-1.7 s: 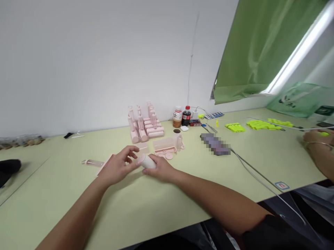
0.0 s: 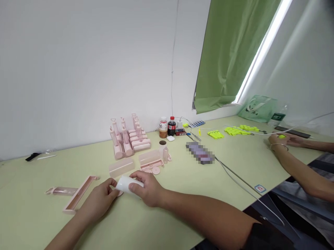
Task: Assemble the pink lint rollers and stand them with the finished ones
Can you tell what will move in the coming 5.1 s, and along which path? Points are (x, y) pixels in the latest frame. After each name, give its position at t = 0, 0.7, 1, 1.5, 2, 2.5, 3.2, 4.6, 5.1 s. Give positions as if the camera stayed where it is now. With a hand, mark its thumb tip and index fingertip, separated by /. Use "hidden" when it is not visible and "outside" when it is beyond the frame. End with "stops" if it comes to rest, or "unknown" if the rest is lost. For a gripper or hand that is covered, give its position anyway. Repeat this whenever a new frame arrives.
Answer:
white adhesive roll: (129, 185) (125, 185) (122, 180) (120, 180) (117, 179) (97, 163) (102, 164) stops
pink round end cap: hidden (140, 188) (137, 180) (135, 183) (136, 184) (133, 194) (128, 193) hidden hidden
pink roller frame: (79, 194) (79, 194) (79, 194) (79, 194) (79, 194) (79, 194) (79, 194) (87, 195) (132, 200)
clear pink roller handle: (65, 191) (65, 191) (65, 191) (65, 191) (65, 191) hidden hidden (81, 195) (120, 193)
left hand: (121, 188)/(117, 191) (118, 178)/(117, 176) (114, 174)/(115, 174) (113, 175)/(115, 170) (110, 173)/(109, 169) (96, 153)/(86, 151) (107, 156)/(99, 151) (82, 199)/(85, 197) (129, 198)/(129, 194)
right hand: (128, 187)/(128, 182) (133, 176)/(129, 183) (136, 178)/(128, 180) (134, 181)/(126, 177) (135, 190)/(131, 174) (129, 197)/(123, 193) (128, 195)/(119, 195) (131, 195)/(125, 196) (133, 187)/(129, 200)

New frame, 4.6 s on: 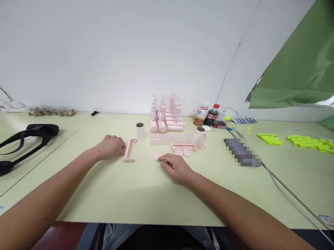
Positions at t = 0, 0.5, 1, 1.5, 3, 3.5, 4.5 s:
pink round end cap: (156, 157) (156, 157) (156, 157) (156, 157) (156, 157) (159, 156) (160, 150)
pink roller frame: (129, 150) (167, 166) (163, 178) (159, 173) (162, 146) stops
clear pink roller handle: (123, 149) (155, 158) (149, 158) (143, 158) (151, 153) (155, 158) (156, 153)
left hand: (125, 152)/(126, 151) (163, 164)/(163, 161) (158, 183)/(160, 169) (151, 165)/(148, 160) (152, 156)/(150, 157) (156, 159)/(152, 158) (157, 154)/(153, 153)
right hand: (161, 163)/(156, 162) (170, 156)/(162, 165) (161, 178)/(168, 182) (157, 176)/(169, 176) (164, 168)/(163, 166) (164, 165)/(162, 162) (170, 162)/(167, 163)

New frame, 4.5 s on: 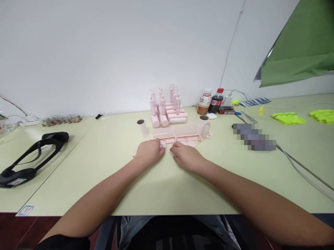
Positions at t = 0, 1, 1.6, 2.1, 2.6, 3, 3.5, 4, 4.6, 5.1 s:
clear pink roller handle: (161, 148) (147, 150) (158, 158) (162, 147) (171, 158) (172, 147) (162, 152) (161, 156) (147, 145) (137, 133)
pink handle plug with hanging loop: hidden hidden hidden (153, 152) (156, 162) (157, 154) (149, 146) (147, 140) stops
left hand: (162, 149)/(157, 148) (153, 152)/(150, 154) (160, 161)/(160, 160) (159, 154)/(156, 157) (170, 164)/(167, 169) (163, 157)/(158, 154) (151, 150)/(151, 147) (146, 144)/(146, 136) (146, 143)/(144, 142) (140, 137)/(137, 137)
right hand: (176, 155)/(173, 156) (170, 146)/(168, 147) (161, 161)/(163, 159) (175, 138)/(180, 147) (173, 157)/(164, 157) (167, 152)/(168, 152) (163, 160)/(169, 162) (162, 162)/(166, 163) (161, 167)/(159, 160) (162, 170)/(158, 163)

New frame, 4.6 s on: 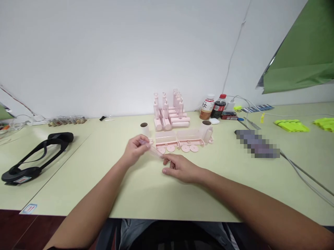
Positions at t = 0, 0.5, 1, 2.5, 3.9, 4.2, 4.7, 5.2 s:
clear pink roller handle: (152, 148) (141, 136) (145, 135) stops
white adhesive roll: hidden hidden hidden (177, 142) (176, 147) (180, 149) (174, 158) (178, 154)
translucent pink roller cover: hidden hidden hidden (182, 141) hidden (200, 150) stops
pink roller frame: (158, 124) (158, 124) (158, 124) (168, 139) (168, 145) (172, 145) (165, 156) (175, 169)
clear pink roller handle with loop: (157, 111) (157, 111) (157, 111) (149, 129) (145, 141) (148, 153) (154, 177) (152, 178)
pink round end cap: hidden hidden hidden hidden hidden (177, 138) (163, 155) (171, 149)
left hand: (149, 146)/(147, 144) (143, 139)/(140, 139) (140, 139)/(135, 134) (163, 134)/(161, 131) (163, 141)/(164, 146) (175, 157)/(166, 158) (173, 166)/(164, 155) (163, 161)/(157, 158)
right hand: (163, 170)/(162, 163) (164, 173)/(160, 166) (164, 174)/(160, 167) (177, 143)/(168, 145) (173, 148)/(169, 142) (174, 156)/(175, 148) (168, 169)/(169, 156) (173, 165)/(171, 150)

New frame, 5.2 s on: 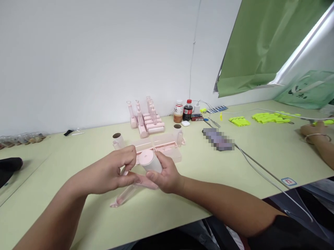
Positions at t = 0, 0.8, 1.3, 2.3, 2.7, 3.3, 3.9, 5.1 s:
white adhesive roll: (151, 163) (153, 159) (152, 168) (153, 171) (146, 159) (143, 160) (135, 154) (188, 143)
pink roller frame: (145, 181) (116, 199) stops
clear pink roller handle with loop: (125, 195) (96, 189) (96, 189) (96, 189) (96, 189) (96, 189) (96, 189) hidden
pink round end cap: (146, 158) (146, 156) (142, 169) hidden hidden hidden (169, 179) (169, 179)
pink round end cap: hidden hidden hidden hidden (162, 159) (160, 165) (175, 176) (180, 177)
left hand: (136, 174)/(129, 172) (134, 164)/(138, 161) (139, 173)/(147, 164) (147, 176)/(149, 154) (136, 161)/(136, 149) (132, 161)/(134, 148) (124, 157)/(124, 145) (139, 171)/(145, 164)
right hand: (145, 176)/(144, 160) (147, 170)/(145, 155) (150, 177)/(145, 163) (150, 167)/(153, 175) (157, 149)/(149, 155) (161, 160)/(147, 158) (179, 182)/(178, 183) (188, 148)/(193, 138)

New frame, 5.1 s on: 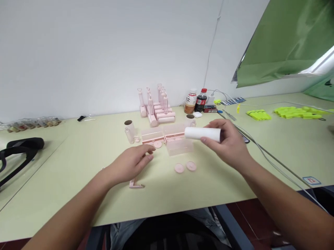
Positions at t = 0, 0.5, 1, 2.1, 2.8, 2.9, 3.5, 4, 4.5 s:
pink roller frame: (134, 181) (140, 172) (172, 184) (191, 167) (184, 155) stops
clear pink roller handle with loop: hidden (132, 171) (153, 179) (174, 177) (178, 172) (180, 174) (181, 177) (185, 176) (182, 167)
pink round end cap: (179, 168) (179, 168) hidden hidden (179, 168) (180, 168) (180, 164) (180, 161) (178, 159)
pink round end cap: (191, 166) (191, 166) (191, 166) hidden (190, 166) (190, 165) (189, 157) stops
left hand: (151, 157)/(156, 152) (133, 175)/(134, 176) (164, 183)/(164, 178) (179, 188)/(180, 172) (175, 172)/(173, 174) (174, 175)/(173, 176) (170, 178)/(172, 178) (171, 174)/(175, 173) (171, 167)/(174, 166)
right hand: (202, 139)/(208, 129) (196, 138)/(199, 123) (168, 182)/(171, 197) (191, 171)/(199, 177) (193, 170)/(195, 175) (193, 168)/(195, 174) (192, 160)/(194, 167) stops

